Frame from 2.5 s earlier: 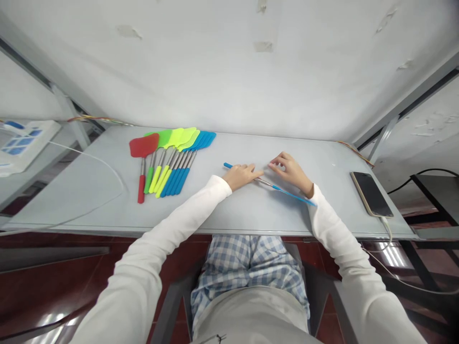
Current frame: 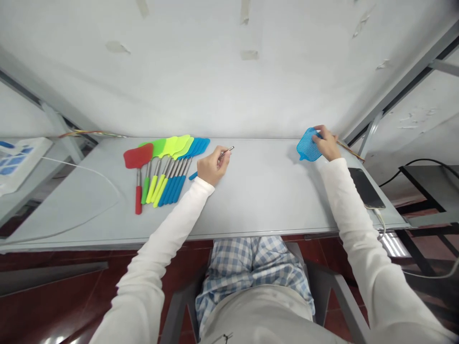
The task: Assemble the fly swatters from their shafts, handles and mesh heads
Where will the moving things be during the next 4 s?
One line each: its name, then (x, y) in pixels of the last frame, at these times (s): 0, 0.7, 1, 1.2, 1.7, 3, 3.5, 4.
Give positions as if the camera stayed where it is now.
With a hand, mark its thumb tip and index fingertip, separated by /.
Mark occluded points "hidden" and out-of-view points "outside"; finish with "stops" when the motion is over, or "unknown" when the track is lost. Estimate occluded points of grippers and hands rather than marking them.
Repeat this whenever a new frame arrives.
metal swatter shaft: (221, 155) (247, 154) (249, 161) (252, 157) (270, 161) (266, 172) stops
blue swatter handle: (194, 176) (254, 181) (248, 189) (246, 186) (258, 181) (275, 169) (292, 172) (312, 175)
blue mesh swatter head: (204, 144) (204, 144) (204, 144) (204, 144) (204, 144) (204, 144) (204, 144) (251, 155)
metal swatter shaft: (188, 167) (188, 167) (188, 167) (188, 167) (188, 167) (188, 167) (207, 169) (226, 171)
blue swatter handle: (179, 189) (179, 189) (179, 189) (179, 189) (179, 189) (179, 189) (184, 192) (190, 195)
left hand: (229, 153)/(228, 154) (250, 154)/(253, 148) (250, 156)/(257, 156) (250, 161)/(252, 157) (261, 177)/(261, 184) (242, 176)/(240, 169) (196, 172)/(192, 167) (222, 178)/(225, 172)
right hand: (312, 137)/(310, 131) (260, 151)/(257, 160) (246, 157)/(253, 160) (251, 154)/(256, 155) (274, 142)/(270, 158) (273, 158)/(273, 160) (301, 166)/(305, 163) (265, 166)/(267, 163)

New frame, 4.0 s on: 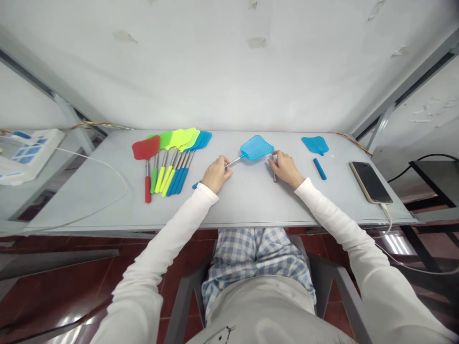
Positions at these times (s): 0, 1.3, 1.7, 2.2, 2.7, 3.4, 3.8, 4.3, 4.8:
blue mesh swatter head: (257, 147) (276, 153) (291, 144) (292, 144) (353, 115) (323, 144) stops
metal swatter shaft: (232, 163) (241, 166) (249, 160) (252, 168) (235, 193) (247, 163) (258, 153) (267, 150) (268, 150)
blue swatter handle: (196, 185) (208, 178) (202, 178) (202, 193) (206, 238) (247, 202) (247, 191) (253, 170) (252, 164)
left hand: (228, 170)/(230, 164) (253, 166)/(252, 167) (252, 163)/(249, 166) (265, 166)/(264, 170) (257, 172)/(247, 184) (247, 160)/(251, 154) (260, 149)/(265, 148) (260, 169)/(261, 172) (256, 168)/(256, 167)
right hand: (270, 159)/(271, 157) (279, 149)/(281, 147) (295, 142)/(295, 140) (304, 122)/(297, 130) (362, 84)/(353, 104) (312, 133)/(315, 133) (275, 123)/(273, 137) (280, 122)/(282, 133) (281, 133)/(274, 146)

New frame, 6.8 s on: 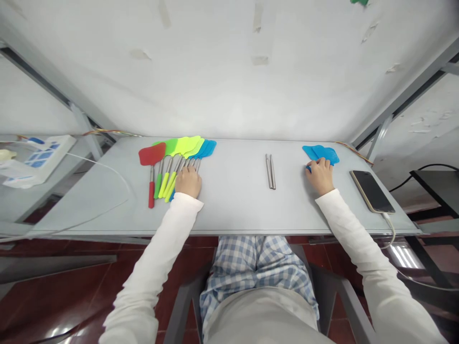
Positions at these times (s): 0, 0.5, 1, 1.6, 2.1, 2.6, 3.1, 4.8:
blue mesh swatter head: (209, 147) (265, 154) (275, 153) (270, 156) (270, 156) (273, 155) (289, 148) hidden
metal swatter shaft: (197, 165) (241, 176) (242, 166) (236, 164) (237, 163) (239, 165) (265, 183) (258, 207)
blue swatter handle: (212, 187) (227, 187) (213, 177) (210, 169) (213, 167) (211, 170) (247, 207) (227, 263)
left hand: (198, 176)/(197, 172) (232, 185)/(236, 177) (251, 165)/(251, 159) (245, 163)/(249, 164) (249, 165)/(252, 163) (249, 165)/(251, 167) (278, 173)/(276, 178) (279, 162)/(268, 177)
right hand: (308, 169)/(309, 166) (278, 149)/(271, 155) (282, 148)/(280, 149) (280, 157)/(285, 165) (278, 154)/(273, 152) (279, 156)/(279, 155) (293, 133)/(291, 145) unknown

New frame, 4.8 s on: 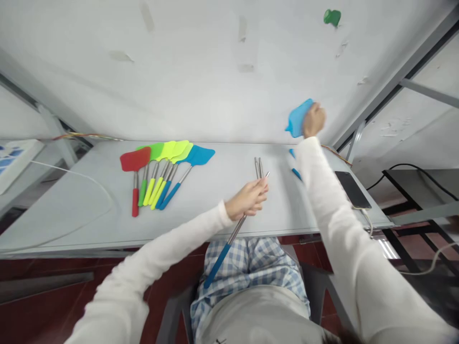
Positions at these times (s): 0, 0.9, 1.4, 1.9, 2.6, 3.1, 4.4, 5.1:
metal swatter shaft: (248, 208) (243, 168) (262, 157) (255, 161) (258, 162) (249, 171) (257, 186) (257, 186)
blue swatter handle: (217, 266) (230, 220) (248, 187) (243, 178) (243, 182) (230, 175) (290, 172) hidden
blue mesh swatter head: (200, 156) (200, 156) (200, 156) (200, 156) (200, 156) (200, 156) (219, 157) (263, 167)
metal swatter shaft: (184, 175) (184, 175) (184, 175) (184, 175) (184, 175) (184, 175) (204, 173) (225, 184)
blue swatter handle: (170, 196) (170, 196) (170, 196) (170, 196) (170, 196) (170, 196) hidden (194, 197)
left hand: (268, 164)/(258, 179) (249, 160)/(246, 159) (254, 185)/(254, 184) (245, 179)/(247, 182) (243, 181)/(244, 187) (230, 176)/(232, 168) (204, 175)/(203, 174) (243, 181)/(239, 182)

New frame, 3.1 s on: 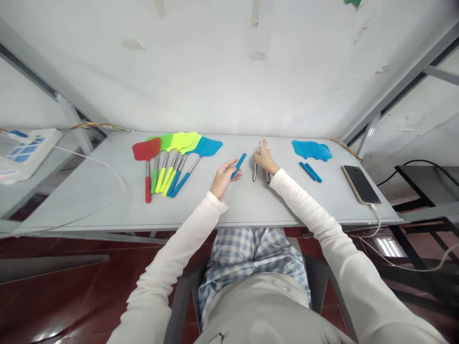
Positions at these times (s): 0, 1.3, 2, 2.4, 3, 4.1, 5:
metal swatter shaft: (257, 162) (267, 174) stops
blue swatter handle: (238, 166) (297, 166) hidden hidden hidden hidden (302, 174)
blue mesh swatter head: (208, 146) (227, 149) (271, 159) (272, 163) (273, 160) (277, 157) (295, 138)
metal swatter shaft: (194, 165) (212, 164) (233, 175) (234, 175) (235, 170) (235, 170) (251, 169)
blue swatter handle: (181, 184) hidden (204, 185) (204, 183) (205, 175) (204, 177) (241, 201)
left hand: (237, 167)/(239, 160) (211, 167)/(210, 166) (250, 173)/(246, 174) (249, 174)/(247, 177) (250, 170)/(248, 169) (249, 169)/(246, 170) (258, 158)/(261, 165)
right hand: (255, 154)/(257, 142) (292, 164)/(291, 159) (281, 158)/(279, 155) (294, 148)/(284, 148) (292, 148)/(285, 142) (288, 151)/(284, 155) (298, 127)/(292, 124)

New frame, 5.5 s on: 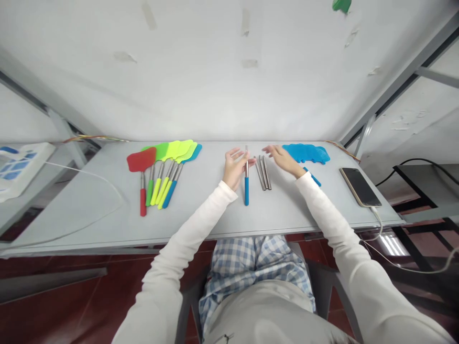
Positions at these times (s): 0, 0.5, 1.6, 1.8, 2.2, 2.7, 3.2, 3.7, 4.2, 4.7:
metal swatter shaft: (247, 161) (253, 168) (260, 160) (265, 165) (270, 156) (254, 172) (257, 176) (261, 180) stops
blue swatter handle: (247, 191) (247, 193) (249, 177) (245, 172) (254, 178) (228, 172) (242, 165) (284, 175) (300, 168) hidden
blue fly swatter: (178, 172) (178, 172) (178, 172) (178, 172) (178, 172) (178, 172) (178, 172) (178, 172) (179, 172) (236, 168)
left hand: (248, 151)/(239, 149) (245, 154)/(246, 156) (246, 180)/(248, 189) (242, 178)/(242, 176) (252, 182)/(245, 193) (230, 175)/(235, 171) (245, 173)/(237, 163) (202, 176)/(195, 170) (188, 174)/(182, 170) (233, 173)/(236, 167)
right hand: (269, 145)/(262, 151) (247, 156)/(247, 163) (261, 135)/(263, 145) (274, 136)/(272, 155) (275, 131)/(280, 147) (249, 155)/(248, 150) (246, 155)/(245, 160) (280, 167)/(284, 168) (294, 169)/(297, 164) (267, 155)/(264, 153)

